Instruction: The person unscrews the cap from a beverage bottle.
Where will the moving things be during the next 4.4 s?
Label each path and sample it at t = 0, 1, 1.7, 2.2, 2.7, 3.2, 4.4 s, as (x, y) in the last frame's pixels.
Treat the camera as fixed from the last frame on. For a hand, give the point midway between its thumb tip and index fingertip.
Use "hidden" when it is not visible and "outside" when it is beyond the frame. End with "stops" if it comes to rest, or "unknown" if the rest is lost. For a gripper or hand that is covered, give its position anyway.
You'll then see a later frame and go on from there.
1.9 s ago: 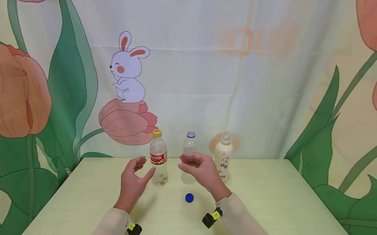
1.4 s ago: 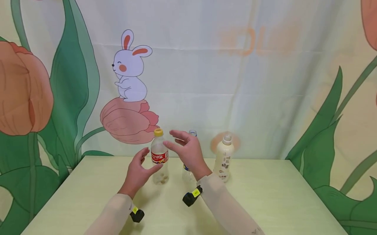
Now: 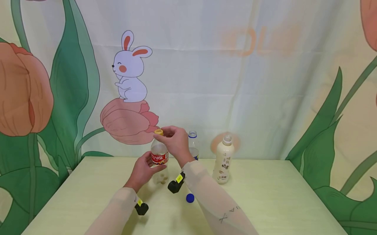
clear Coca-Cola bottle with red label: (160, 159) (171, 169) (192, 187) (198, 192) (198, 192) (197, 192) (199, 194)
yellow bottle cap: (158, 133) (170, 137) (194, 152) (201, 157) stops
left hand: (161, 153) (172, 162) (192, 178) (198, 181) (198, 182) (197, 183) (198, 185)
right hand: (157, 131) (165, 135) (186, 149) (193, 154) stops

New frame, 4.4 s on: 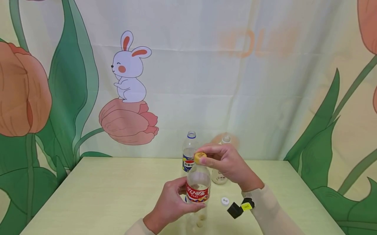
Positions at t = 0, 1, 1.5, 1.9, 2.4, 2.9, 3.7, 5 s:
clear Coca-Cola bottle with red label: (199, 195) (197, 190) (196, 189) stops
left hand: (198, 185) (197, 180) (195, 181) (194, 180) (194, 179) stops

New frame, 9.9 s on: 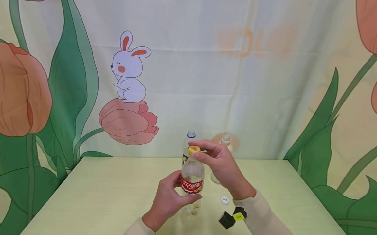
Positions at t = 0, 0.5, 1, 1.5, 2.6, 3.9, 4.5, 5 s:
clear Coca-Cola bottle with red label: (192, 185) (192, 186) (192, 185) (191, 185) (191, 184) (190, 184) (189, 185) (178, 175)
left hand: (192, 177) (193, 177) (192, 177) (191, 177) (191, 176) (190, 177) (190, 177) (179, 168)

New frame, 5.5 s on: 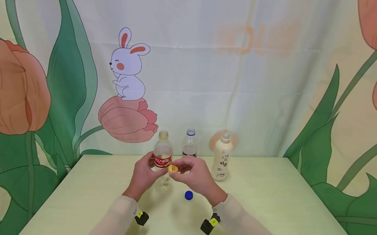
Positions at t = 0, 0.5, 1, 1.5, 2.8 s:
clear Coca-Cola bottle with red label: (163, 161) (158, 155) stops
yellow bottle cap: (173, 169) (160, 188) (153, 194) stops
right hand: (168, 164) (157, 181) (152, 188) stops

